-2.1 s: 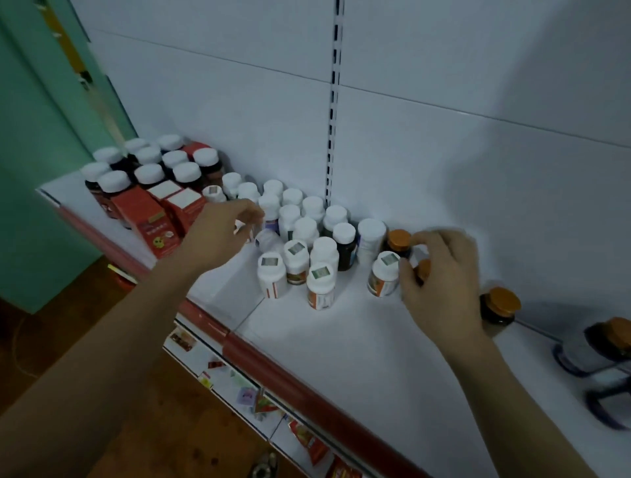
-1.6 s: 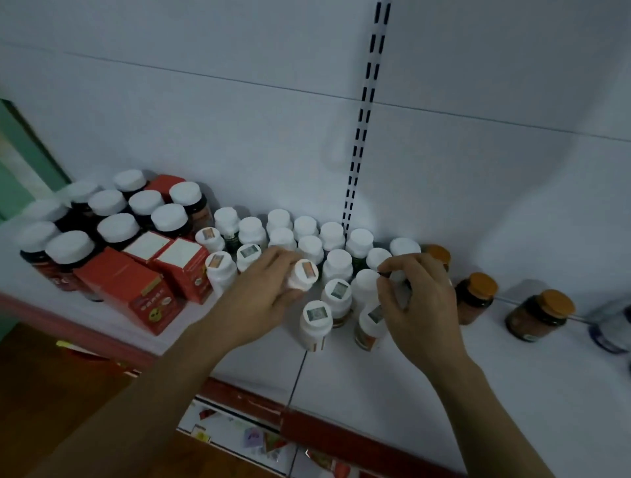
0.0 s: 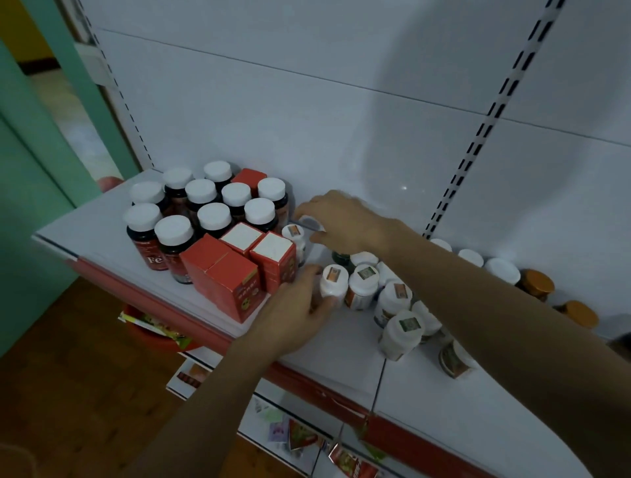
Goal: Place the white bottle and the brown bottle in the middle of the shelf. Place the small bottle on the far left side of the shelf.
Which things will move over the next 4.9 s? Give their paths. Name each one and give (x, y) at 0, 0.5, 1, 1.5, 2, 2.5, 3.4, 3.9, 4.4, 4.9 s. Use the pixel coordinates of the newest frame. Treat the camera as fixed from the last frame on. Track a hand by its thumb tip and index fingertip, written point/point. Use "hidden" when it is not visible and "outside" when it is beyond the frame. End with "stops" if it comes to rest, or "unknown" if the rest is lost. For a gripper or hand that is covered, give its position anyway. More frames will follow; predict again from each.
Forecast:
white bottle with orange cap sticker: (333, 284) (334, 289) (343, 294) (374, 318) (413, 340) hidden hidden hidden hidden hidden
white bottle with orange cap sticker: (294, 239) (344, 257) (351, 264) (369, 285) (413, 313) hidden hidden hidden hidden hidden
white bottle with green cap sticker: (362, 286) (363, 288) (368, 290) (393, 299) (439, 323) hidden hidden hidden hidden hidden
white bottle with orange label: (457, 357) (457, 357) (460, 359) (473, 359) (482, 368) (482, 368) hidden hidden hidden hidden
green bottle with white cap: (334, 241) (341, 240) (349, 239) (349, 239) (349, 239) hidden hidden hidden hidden hidden
left hand: (334, 293)/(328, 264) (327, 308)/(311, 267) (362, 332)/(354, 255) (388, 353)/(363, 275) (446, 410)/(450, 376) outside outside outside outside unknown
right hand: (311, 236)/(296, 220) (344, 268)/(329, 250) (436, 316)/(444, 269) (462, 353)/(479, 303) outside outside outside outside outside outside

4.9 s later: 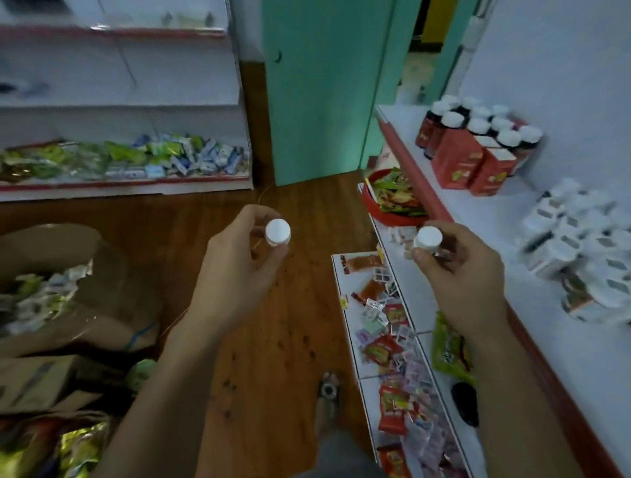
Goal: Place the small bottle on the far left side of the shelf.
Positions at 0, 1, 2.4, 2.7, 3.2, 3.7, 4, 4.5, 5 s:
small white-capped bottle: (277, 235) (383, 85) (459, 105) (460, 105) (460, 105) (460, 105) hidden hidden hidden
small white-capped bottle: (427, 241) (409, 97) (464, 109) (464, 109) (464, 109) (464, 109) hidden hidden hidden
large dark bottle with red label: (432, 124) (432, 124) (432, 124) (432, 124) (447, 110) (468, 48) (503, 63) outside hidden
large dark bottle with white and pink label: (495, 114) (495, 114) hidden hidden (513, 97) (494, 120) (492, 216) outside hidden
left hand: (291, 248)/(283, 221) (386, 83)/(388, 78) (448, 97)/(456, 92) (436, 105)/(449, 103) (439, 116)/(458, 107) (460, 57)/(484, 47) (489, 76)/(517, 63) outside unknown
right hand: (414, 252)/(423, 227) (405, 97)/(410, 90) (470, 82)/(479, 78) (463, 98)/(477, 100) (533, 57)/(524, 73) (527, 71)/(514, 84) (515, 171)/(532, 192) outside unknown

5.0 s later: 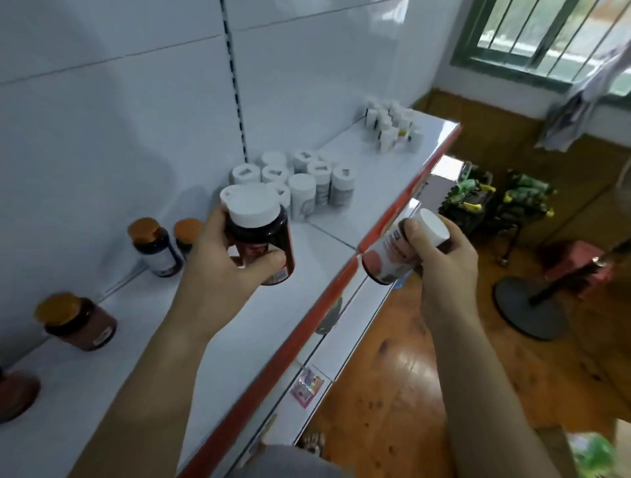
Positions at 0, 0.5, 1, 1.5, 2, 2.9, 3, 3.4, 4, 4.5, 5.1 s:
small bottle with yellow label: hidden hidden hidden (395, 130) (383, 136) hidden hidden hidden hidden hidden hidden
small white bottle: hidden hidden hidden (421, 134) (413, 128) outside outside hidden hidden hidden hidden
large dark bottle with red label: (259, 235) (335, 118) (320, 135) stops
large dark bottle with white and pink label: (403, 247) (399, 128) (336, 124) stops
left hand: (284, 256)/(260, 205) (353, 119)/(330, 102) (337, 141)/(313, 125) (391, 123)/(375, 115) (388, 137)/(379, 137) unknown
right hand: (410, 223)/(417, 216) (399, 108)/(405, 105) (335, 123)/(330, 102) (419, 123)/(418, 119) (410, 133)/(406, 129) outside outside unknown

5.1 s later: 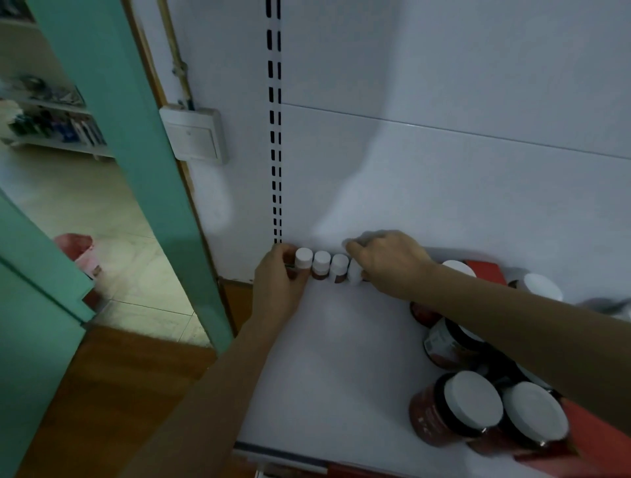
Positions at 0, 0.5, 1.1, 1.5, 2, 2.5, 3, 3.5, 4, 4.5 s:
large dark bottle with red label: (456, 408) (456, 408) (455, 407) (402, 373) outside outside outside outside outside hidden
large dark bottle with red label: (439, 293) (439, 293) (476, 270) (618, 322) outside outside hidden outside outside outside
left hand: (312, 263)/(299, 255) (302, 274)/(293, 256) (476, 456)/(471, 379) (462, 388)/(398, 344) outside outside outside outside outside outside
right hand: (372, 269)/(354, 245) (425, 256)/(429, 245) (470, 246)/(470, 224) (609, 258)/(593, 239) outside outside unknown

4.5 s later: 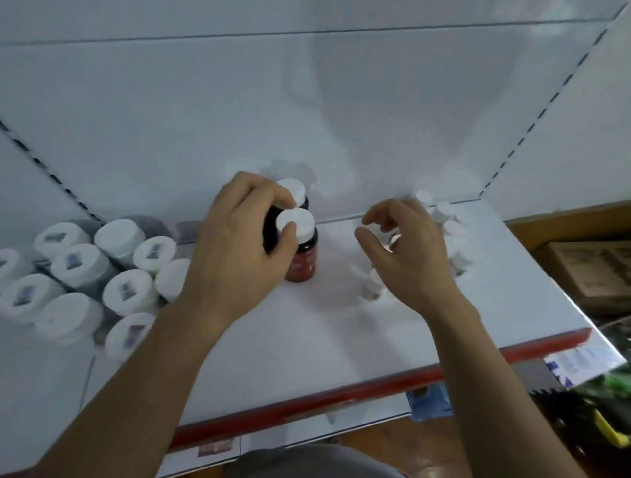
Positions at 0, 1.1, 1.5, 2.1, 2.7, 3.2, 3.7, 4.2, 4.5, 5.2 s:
small white-capped bottle: hidden (139, 246) outside hidden hidden outside outside outside stops
left hand: (288, 225)/(287, 208) outside unknown
right hand: (361, 230)/(366, 221) (120, 267)/(127, 248) outside unknown

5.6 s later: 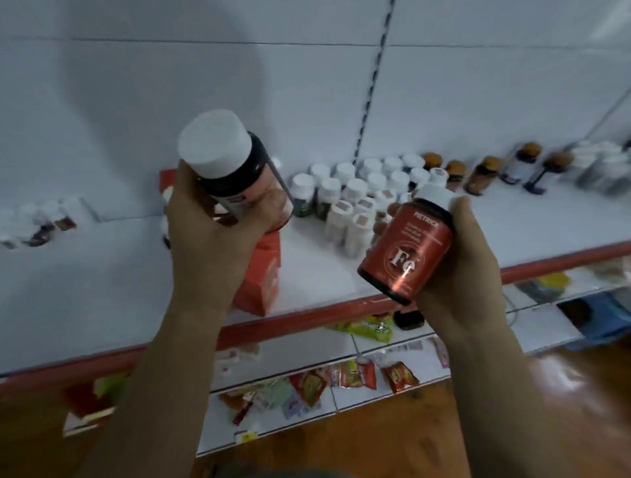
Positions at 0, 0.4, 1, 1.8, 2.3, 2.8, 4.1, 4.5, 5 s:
small white-capped bottle: hidden hidden hidden hidden hidden outside outside (450, 334) (57, 467)
large dark bottle with white and pink label: (237, 172) (521, 196) outside outside outside outside hidden hidden hidden
large dark bottle with red Fe label: (409, 246) outside outside outside outside outside hidden hidden hidden
left hand: (276, 197)/(233, 154) (568, 226)/(536, 174) outside outside outside outside outside outside outside
right hand: (453, 206)/(401, 207) outside outside outside outside outside outside (456, 356)/(443, 339) outside

